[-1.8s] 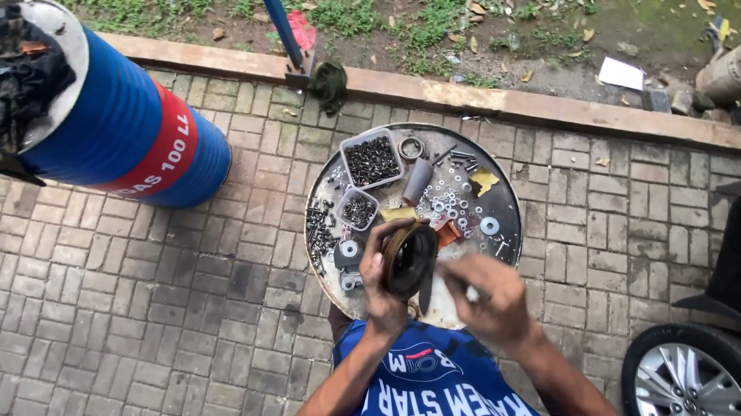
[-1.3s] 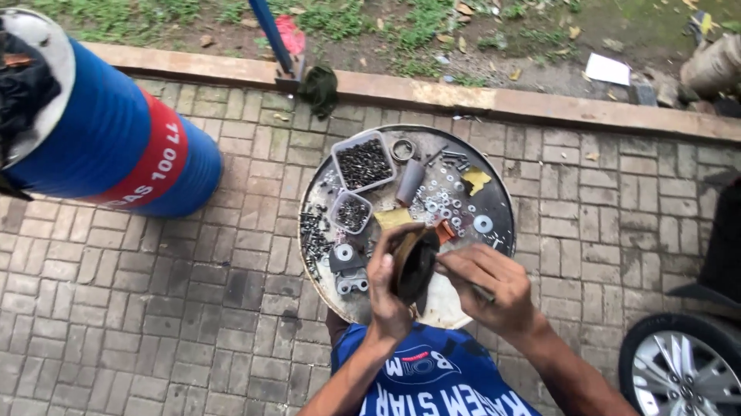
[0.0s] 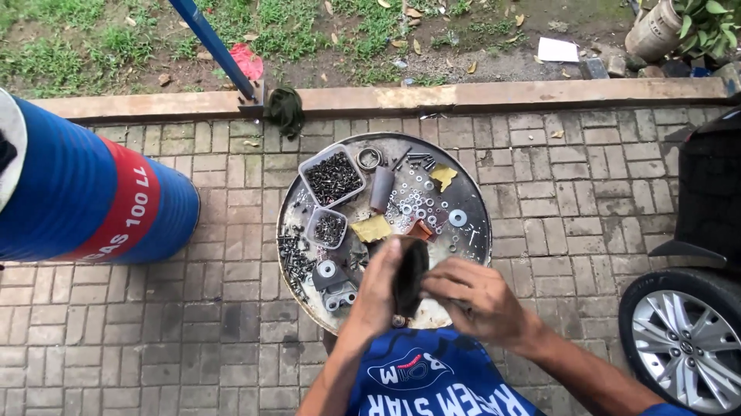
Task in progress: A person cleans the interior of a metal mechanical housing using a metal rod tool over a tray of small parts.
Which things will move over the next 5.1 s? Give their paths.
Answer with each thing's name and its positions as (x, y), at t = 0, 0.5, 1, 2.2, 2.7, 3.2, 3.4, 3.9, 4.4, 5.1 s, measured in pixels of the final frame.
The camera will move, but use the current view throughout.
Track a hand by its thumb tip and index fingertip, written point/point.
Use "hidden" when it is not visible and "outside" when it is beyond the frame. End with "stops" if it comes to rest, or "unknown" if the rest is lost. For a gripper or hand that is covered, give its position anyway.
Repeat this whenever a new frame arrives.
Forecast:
round metal housing: (409, 275) (406, 274) (406, 271) (418, 269) (406, 274) (376, 280) (346, 271) (321, 252) (314, 241) (322, 246)
thin metal rod tool: (454, 303) (460, 303) (450, 285) (468, 257) (463, 259) (424, 288) (411, 284) (372, 281) (359, 264) (381, 240)
left hand: (396, 245)/(418, 263) (392, 247)/(418, 248) (393, 248)/(416, 244) (402, 251)/(430, 227) (365, 266)/(405, 231) (343, 273)/(383, 237) (314, 271)/(356, 231) (292, 246)/(330, 216) (288, 238)/(317, 207) (290, 240)/(329, 217)
right hand: (428, 290)/(420, 291) (433, 287)/(427, 289) (424, 285)/(419, 283) (438, 245)/(432, 243) (435, 250)/(428, 250) (399, 280)/(385, 272) (386, 275)/(380, 271) (347, 274)/(345, 278) (332, 261)/(327, 263) (369, 238)/(357, 231)

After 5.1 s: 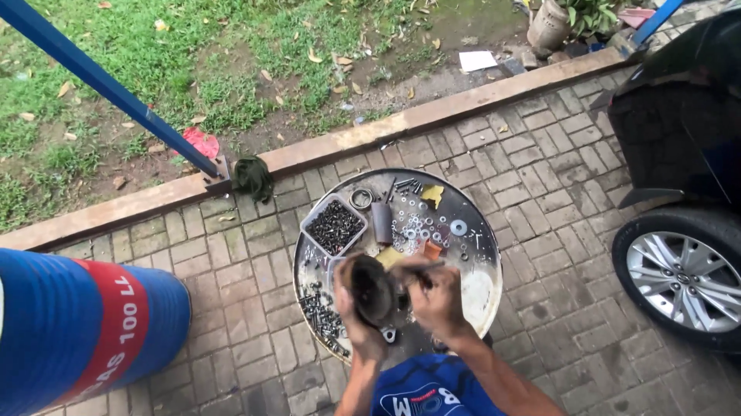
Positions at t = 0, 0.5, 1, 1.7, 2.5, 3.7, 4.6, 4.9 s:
thin metal rod tool: (419, 268) (411, 307) (430, 288) (440, 307) (435, 297) (428, 304) (428, 315) (431, 322)
left hand: (345, 294)/(365, 262) (329, 287)/(353, 248) (342, 301)/(370, 258) (336, 306)/(366, 257) (341, 313)/(367, 260) (343, 312)/(361, 260) (352, 300)/(374, 256) (337, 305)/(353, 254)
right hand: (407, 270)/(394, 267) (391, 305)/(383, 308) (406, 279)/(391, 280) (416, 297)/(398, 298) (411, 286)/(399, 284) (421, 300)/(396, 303) (400, 318)/(391, 321) (405, 318)/(391, 319)

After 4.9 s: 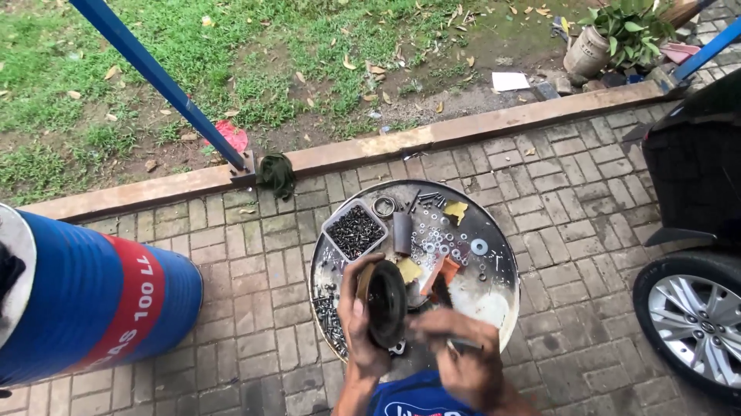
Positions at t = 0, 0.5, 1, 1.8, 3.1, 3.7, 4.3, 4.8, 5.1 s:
round metal housing: (383, 304) (398, 308) (407, 312) (405, 308) (406, 303) (412, 303) (403, 304) (399, 306) (405, 316)
thin metal rod tool: (452, 339) (455, 342) (460, 294) (488, 334) (466, 337) (474, 316) (460, 324) (457, 301) (457, 306)
left hand: (363, 311)/(379, 261) (381, 312)/(400, 268) (385, 315)/(408, 268) (381, 313)/(407, 267) (389, 303)/(412, 261) (393, 309)/(420, 267) (384, 325)/(408, 266) (381, 328)/(405, 271) (387, 342)/(410, 277)
right hand: (425, 331)/(411, 331) (427, 339)/(415, 341) (431, 282)/(421, 288) (458, 324)/(452, 322) (439, 316)/(429, 309) (452, 312)/(441, 308) (435, 322)/(434, 320) (438, 300)/(434, 303) (432, 311)/(434, 321)

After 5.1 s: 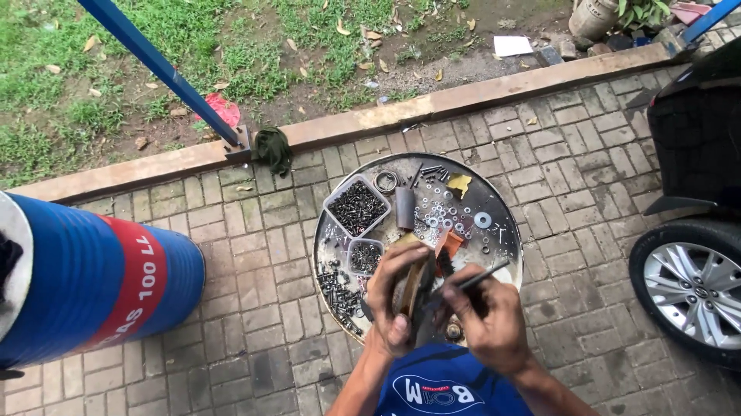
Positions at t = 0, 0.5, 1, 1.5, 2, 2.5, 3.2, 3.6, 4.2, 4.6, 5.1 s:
round metal housing: (418, 295) (404, 274) (422, 285) (417, 276) (482, 286) (473, 273) (478, 274) (472, 274) (456, 260) (465, 269) (463, 265)
thin metal rod tool: (469, 283) (471, 268) (461, 275) (482, 266) (515, 268) (510, 271) (519, 259) (523, 259) (498, 291) (502, 276) (504, 265)
left hand: (401, 321)/(422, 255) (364, 269)/(402, 239) (387, 274)/(409, 249) (385, 285)/(410, 261) (473, 312)/(466, 244) (462, 301)/(458, 236) (475, 309)/(470, 237) (469, 312)/(461, 227) (455, 290)/(447, 220) (452, 273)/(461, 230) (446, 256)/(459, 226)
right hand: (443, 289)/(445, 298) (467, 268)/(455, 265) (445, 284)/(449, 273) (464, 286)/(469, 261) (484, 295)/(479, 290) (482, 300)/(476, 301) (480, 284)/(477, 279) (476, 270)/(479, 267) (460, 287)/(457, 290) (472, 255)/(465, 257) (476, 252)/(470, 252)

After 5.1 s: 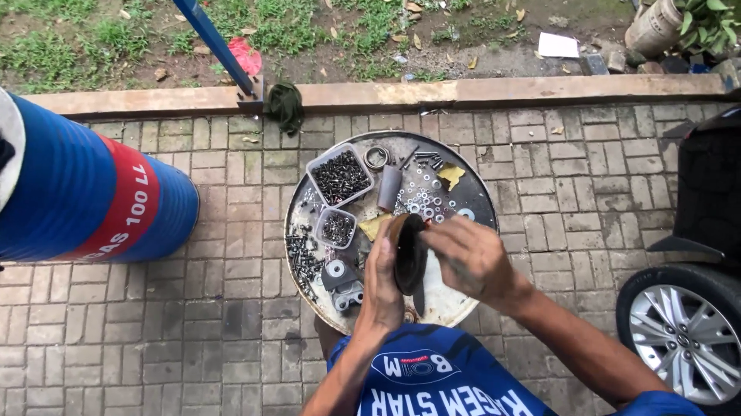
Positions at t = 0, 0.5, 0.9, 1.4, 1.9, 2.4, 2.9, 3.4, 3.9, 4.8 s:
round metal housing: (408, 253) (408, 268) (411, 270) (414, 263) (414, 263) (408, 253) (409, 258) (405, 269) (389, 252) (401, 261)
thin metal rod tool: (454, 263) (473, 300) (480, 309) (459, 292) (460, 274) (459, 265) (462, 261) (448, 264) (463, 265) (461, 285)
left hand: (387, 239)/(418, 214) (381, 272)/(422, 236) (384, 275)/(418, 235) (394, 253)/(421, 232) (394, 264)/(422, 231) (391, 259)/(415, 217) (394, 292)/(412, 220) (394, 308)/(408, 232) (345, 250)/(369, 215) (378, 269)/(410, 221)
right hand: (431, 244)/(423, 243) (431, 286)/(438, 275) (442, 286)/(440, 282) (433, 284)/(428, 278) (443, 263)/(436, 255) (420, 275)/(419, 272) (418, 266)/(422, 269) (408, 281)/(415, 290) (425, 267)/(424, 260) (421, 261)/(418, 262)

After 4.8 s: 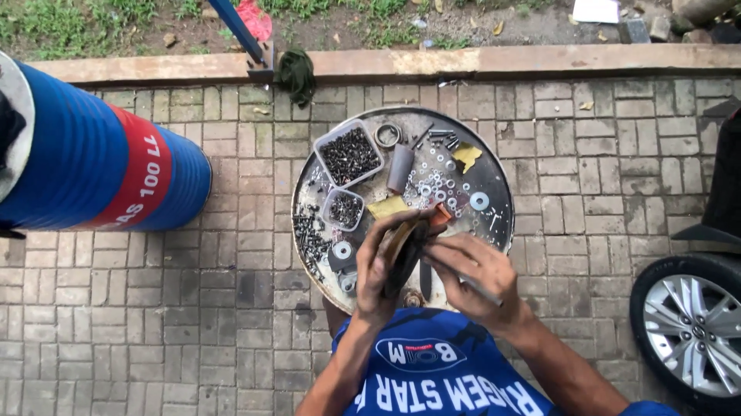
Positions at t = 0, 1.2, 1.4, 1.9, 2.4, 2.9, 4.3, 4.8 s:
round metal housing: (403, 254) (392, 257) (392, 254) (395, 255) (393, 255) (392, 265) (415, 259) (411, 263)
thin metal rod tool: (465, 281) (456, 253) (441, 282) (444, 257) (454, 254) (459, 272) (472, 288) (476, 248)
left hand: (377, 263)/(415, 210) (376, 275)/(401, 222) (373, 273)/(395, 222) (379, 282)/(401, 227) (375, 295)/(399, 231) (370, 301)/(395, 244) (391, 298)/(418, 238) (389, 302)/(414, 242)
right hand: (425, 253)/(421, 254) (417, 256)/(412, 245) (403, 275)/(396, 274) (414, 263)/(411, 262) (414, 244)/(414, 245) (415, 251)/(412, 246) (428, 275)/(417, 276) (430, 256)/(427, 249)

